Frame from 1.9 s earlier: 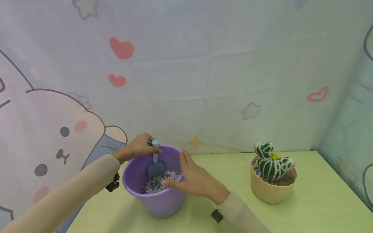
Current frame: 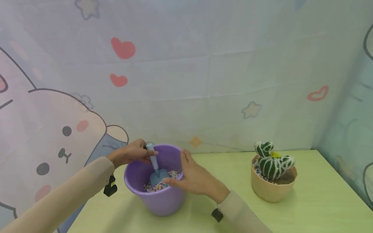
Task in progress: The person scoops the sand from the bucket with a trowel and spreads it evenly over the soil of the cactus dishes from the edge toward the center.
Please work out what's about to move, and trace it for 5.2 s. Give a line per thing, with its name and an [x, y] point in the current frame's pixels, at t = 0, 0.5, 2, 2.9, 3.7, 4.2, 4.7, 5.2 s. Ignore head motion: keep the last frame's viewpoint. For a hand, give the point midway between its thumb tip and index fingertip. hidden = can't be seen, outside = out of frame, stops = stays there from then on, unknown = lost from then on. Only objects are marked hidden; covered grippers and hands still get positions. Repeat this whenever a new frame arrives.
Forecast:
light blue trowel: [157, 170] [159, 174] [159, 174] [154, 165] [148, 158] [145, 155] [145, 156] [147, 153]
left hand: [157, 153] [161, 157] [157, 156] [150, 148] [140, 141] [136, 139] [136, 139] [138, 137]

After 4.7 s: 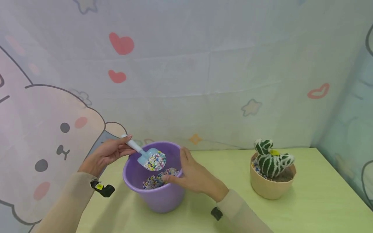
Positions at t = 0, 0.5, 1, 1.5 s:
light blue trowel: [144, 153] [146, 151] [155, 150] [159, 148]
left hand: [135, 136] [138, 134] [146, 133] [149, 131]
right hand: [172, 158] [175, 158] [188, 160] [207, 159]

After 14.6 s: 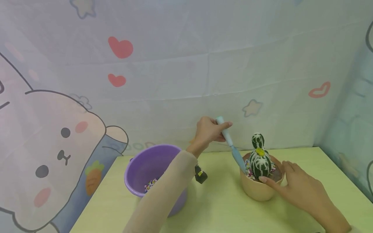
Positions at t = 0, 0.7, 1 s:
light blue trowel: [233, 148] [225, 145] [215, 141]
left hand: [224, 127] [216, 124] [205, 121]
right hand: [266, 168] [271, 145] [261, 141]

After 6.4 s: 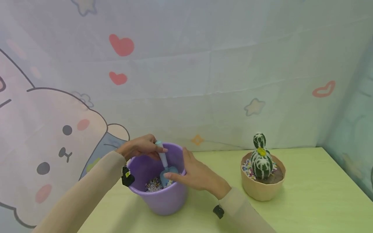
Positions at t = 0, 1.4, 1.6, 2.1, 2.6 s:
light blue trowel: [166, 166] [166, 169] [165, 169] [162, 167] [158, 164]
left hand: [165, 152] [165, 152] [164, 150] [159, 147] [153, 145]

